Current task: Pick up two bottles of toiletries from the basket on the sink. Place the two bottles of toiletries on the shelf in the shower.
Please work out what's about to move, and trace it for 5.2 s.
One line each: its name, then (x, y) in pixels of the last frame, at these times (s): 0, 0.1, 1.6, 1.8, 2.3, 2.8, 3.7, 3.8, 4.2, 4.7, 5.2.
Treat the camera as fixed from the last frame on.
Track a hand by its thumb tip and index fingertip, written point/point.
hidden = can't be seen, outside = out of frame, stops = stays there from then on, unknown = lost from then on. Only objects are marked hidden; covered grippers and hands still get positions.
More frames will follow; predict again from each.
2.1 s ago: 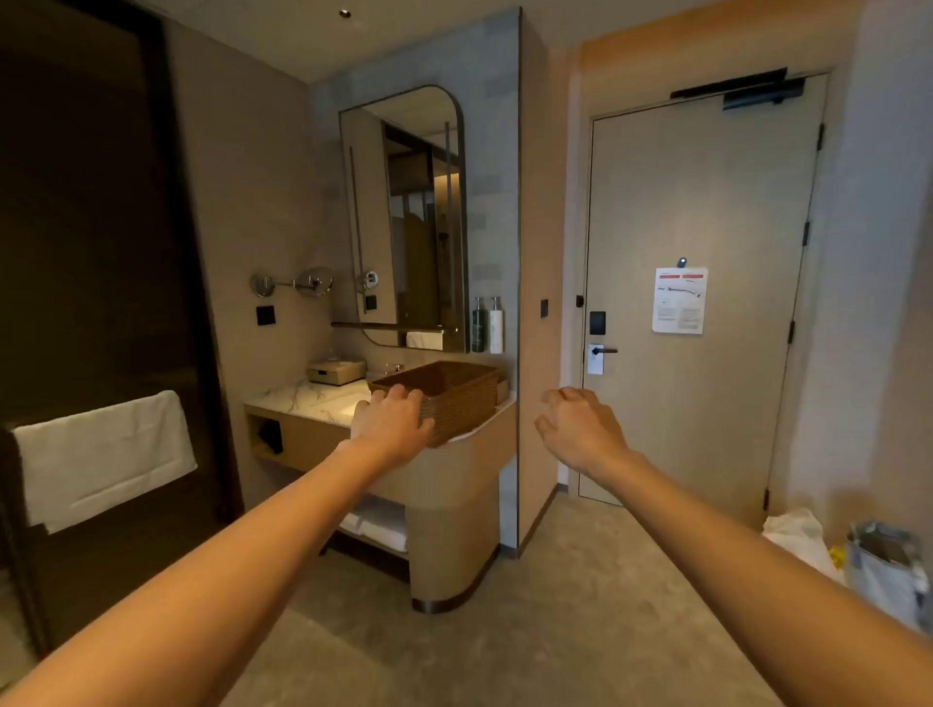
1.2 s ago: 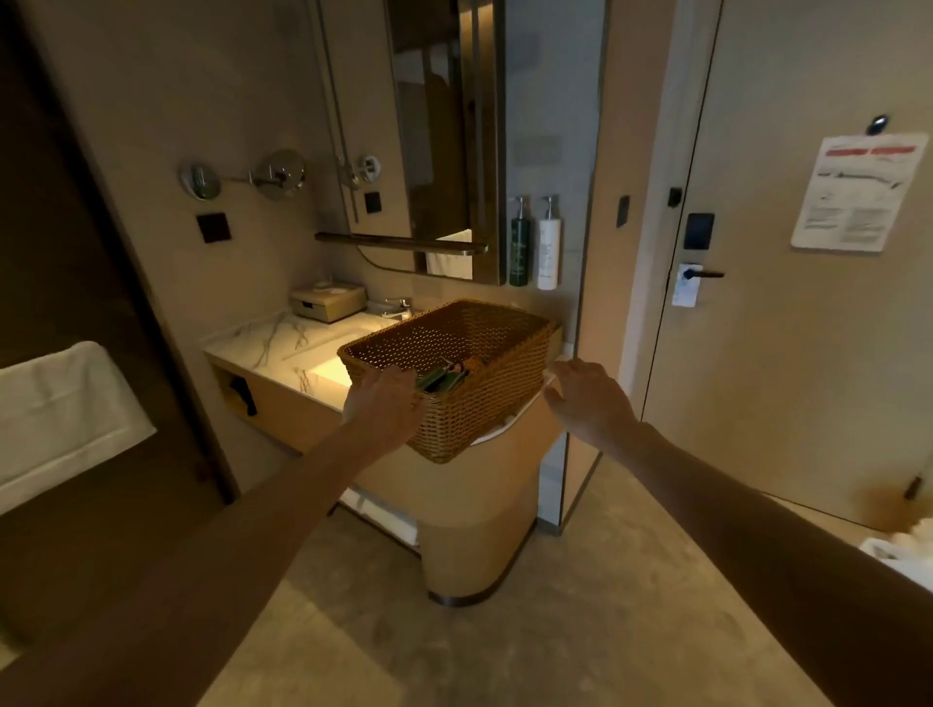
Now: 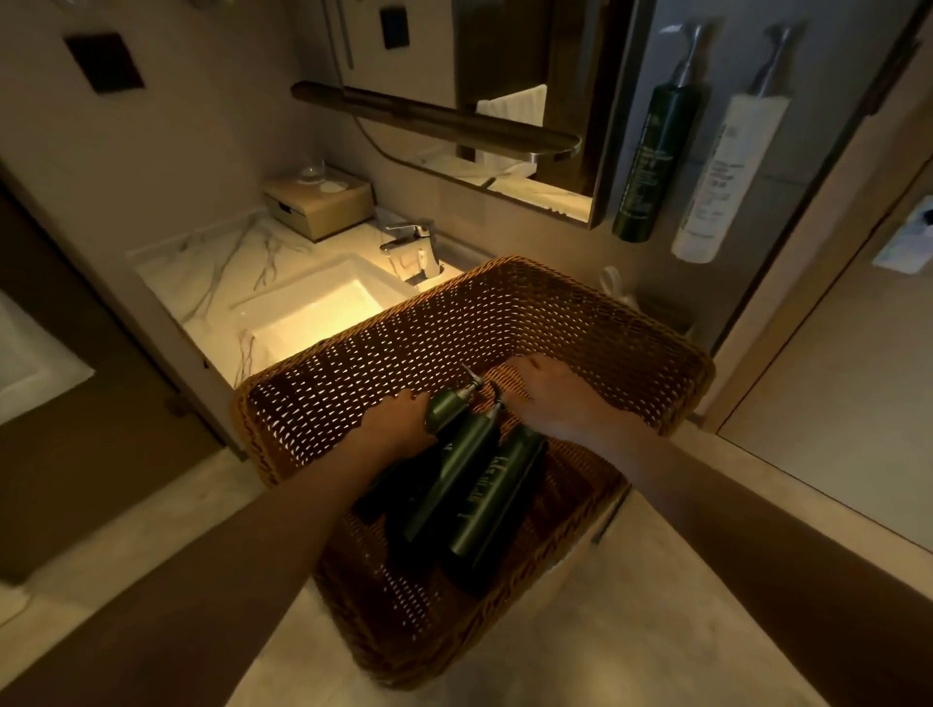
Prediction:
dark green pump bottle of body cleanser: (423, 437) (425, 438) (388, 354) (365, 314) outside outside outside outside outside outside outside
dark green pump bottle of body cleanser: (499, 485) (497, 485) (474, 419) (465, 338) (169, 340) outside outside outside outside outside outside
left hand: (435, 442)/(428, 398) (435, 453)/(430, 408) (420, 363)/(396, 309) (399, 325)/(366, 262) (8, 434)/outside outside outside outside outside outside outside
right hand: (502, 392)/(507, 358) (499, 398)/(505, 362) (453, 405)/(476, 373) (450, 319)/(475, 277) (148, 329)/(165, 231) outside outside outside outside outside outside

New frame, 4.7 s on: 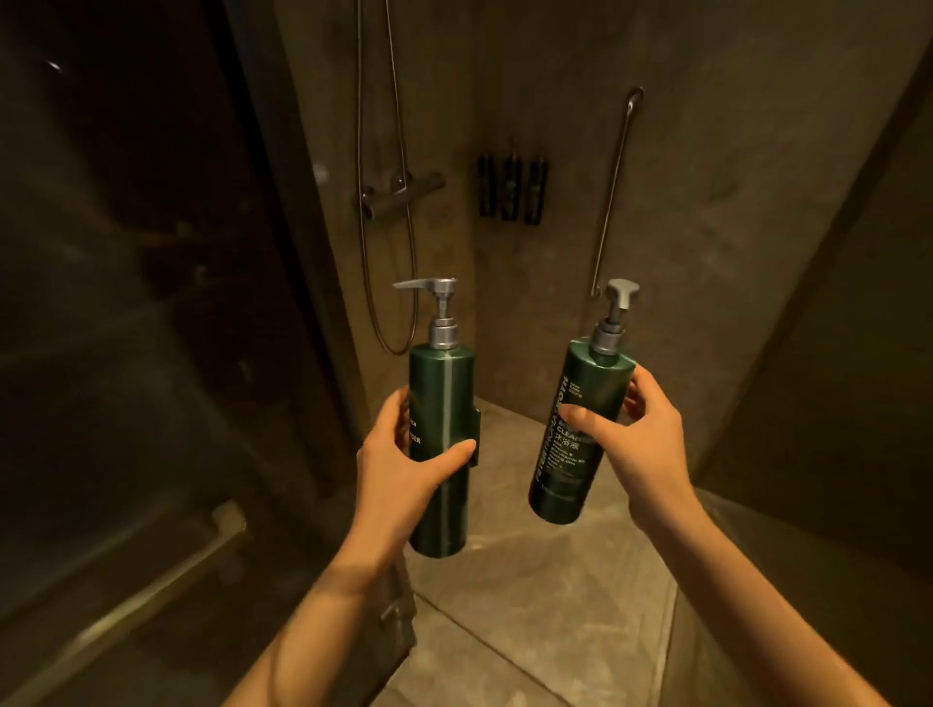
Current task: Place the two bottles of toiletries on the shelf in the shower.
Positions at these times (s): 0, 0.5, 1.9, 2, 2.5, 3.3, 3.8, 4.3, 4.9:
dark green pump bottle of body cleanser: (442, 436) (443, 304) (151, 155) (142, 165) (128, 164) (118, 164) (106, 164) (106, 164) hidden
dark green pump bottle of body cleanser: (582, 421) (530, 284) (279, 126) (270, 130) (218, 135) (189, 138) (180, 140) (180, 140) hidden
left hand: (475, 442)/(426, 374) (474, 273)/(439, 244) (279, 96)/(226, 56) (268, 99)/(217, 60) (260, 117)/(209, 72) (255, 121)/(205, 77) (269, 127)/(223, 97) (408, 300)/(386, 305) (536, 458)/(536, 488)
right hand: (565, 412)/(590, 364) (516, 257)/(532, 228) (329, 70)/(317, 38) (321, 71)/(305, 39) (273, 77)/(255, 41) (259, 118)/(246, 85) (296, 106)/(279, 87) (396, 261)/(377, 268) (486, 422)/(470, 439)

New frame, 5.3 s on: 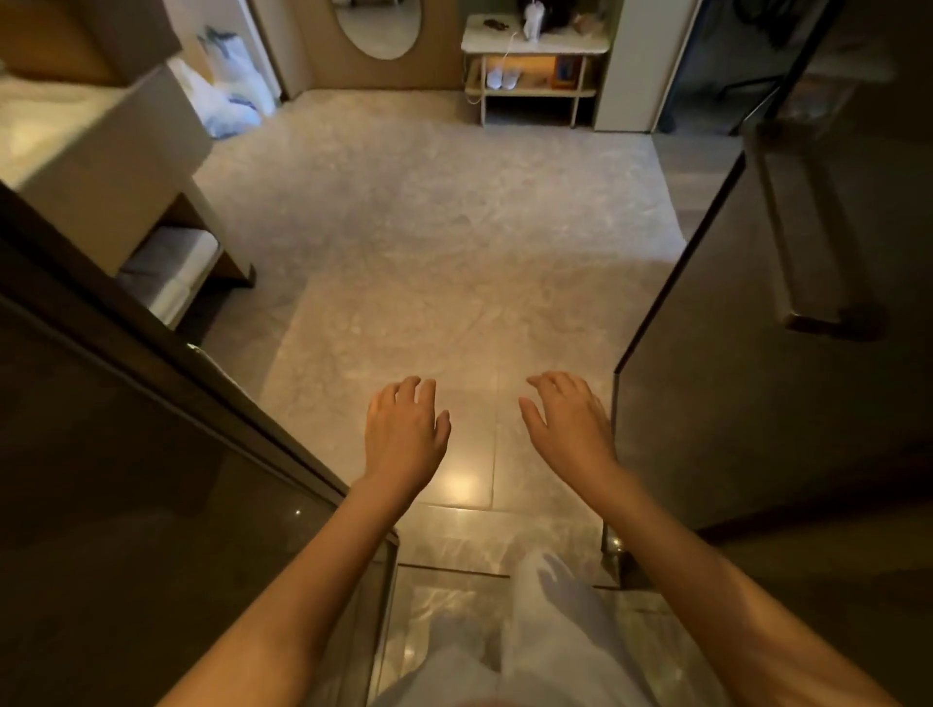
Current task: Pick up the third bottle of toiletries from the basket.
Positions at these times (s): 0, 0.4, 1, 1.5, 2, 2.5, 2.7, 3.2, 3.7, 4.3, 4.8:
dark green pump bottle of shampoo: hidden hidden hidden hidden (96, 15) (96, 15) (96, 15) (95, 12) (97, 16) outside outside
left hand: (442, 412)/(428, 387) (423, 291)/(412, 279) (339, 147)/(321, 143) (279, 84)/(267, 82) outside outside outside outside outside outside outside
right hand: (526, 397)/(532, 379) (486, 262)/(490, 255) (390, 126)/(390, 124) (321, 70)/(321, 70) outside outside outside (73, 22)/(70, 30) (85, 27)/(73, 42) outside outside

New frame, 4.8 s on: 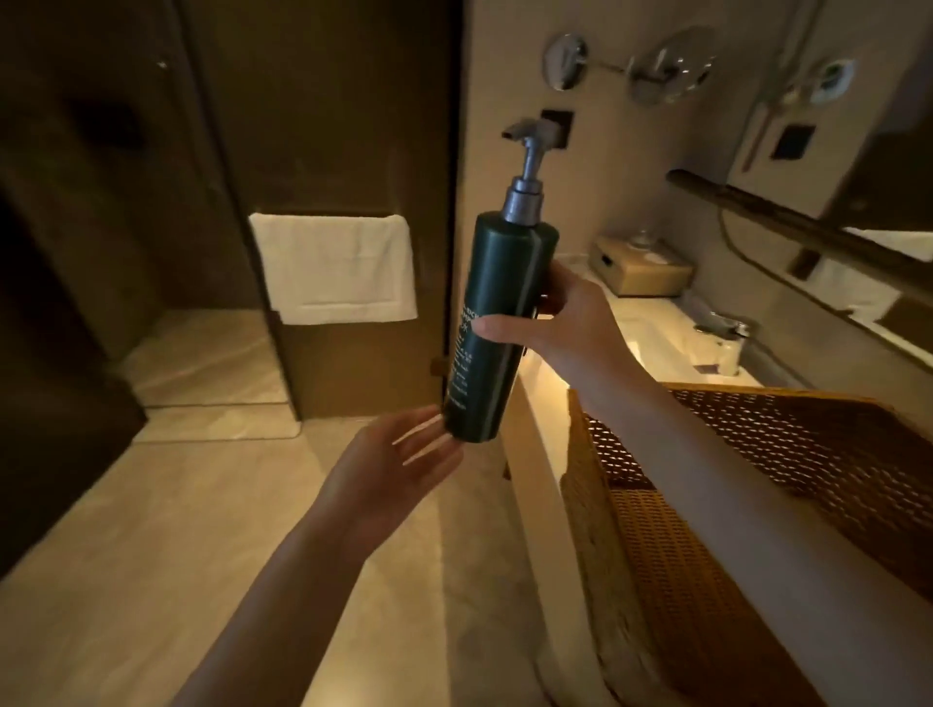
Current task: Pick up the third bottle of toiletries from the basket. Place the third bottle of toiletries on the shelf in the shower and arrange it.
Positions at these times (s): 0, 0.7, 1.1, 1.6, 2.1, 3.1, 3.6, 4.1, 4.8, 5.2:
dark green pump bottle of shampoo: (497, 315) (52, 325) (65, 312) (64, 223) (58, 184) (44, 93) outside outside outside outside
left hand: (424, 417)/(445, 411) (12, 443)/(48, 429) (41, 401)/(64, 394) (52, 286)/(65, 285) (44, 226)/(57, 231) (33, 127)/(39, 126) outside outside outside outside
right hand: (470, 317)/(495, 266) (10, 330)/(34, 287) (38, 312)/(52, 286) (48, 222)/(53, 201) (43, 183)/(51, 169) (33, 89)/(37, 81) outside outside outside outside

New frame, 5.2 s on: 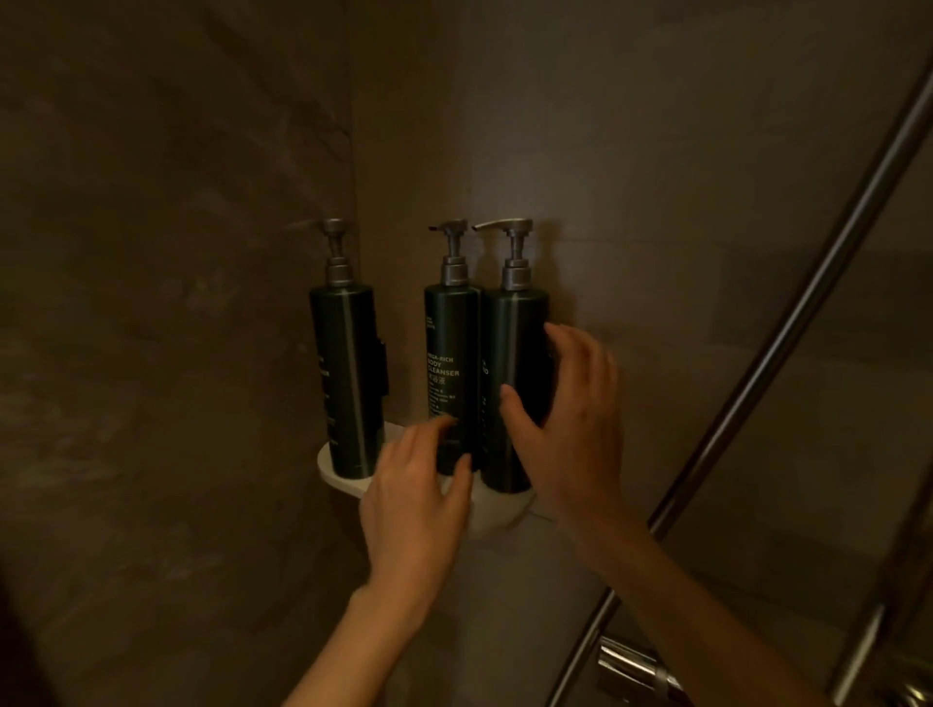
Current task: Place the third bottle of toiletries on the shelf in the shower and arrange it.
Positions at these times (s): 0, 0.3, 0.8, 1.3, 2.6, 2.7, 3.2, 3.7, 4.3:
dark green pump bottle of body cleanser: (348, 370) (348, 370) (348, 365) (342, 362) (356, 351) stops
dark green pump bottle of body cleanser: (453, 366) (453, 366) (441, 363) (434, 361) (441, 362) (442, 363) (442, 363) (434, 361) (444, 362)
left hand: (471, 457)/(453, 409) (401, 445)/(351, 380) (383, 429)/(330, 364) (368, 411)/(326, 359) (370, 410)/(335, 356) (376, 408)/(340, 356) (371, 392)/(341, 352) stops
right hand: (506, 384)/(547, 325) (428, 433)/(464, 355) (368, 420)/(437, 349) (375, 402)/(448, 348) (395, 399)/(450, 356) (396, 400)/(451, 357) (396, 401)/(448, 356) (390, 399)/(438, 358) (396, 400)/(450, 361)

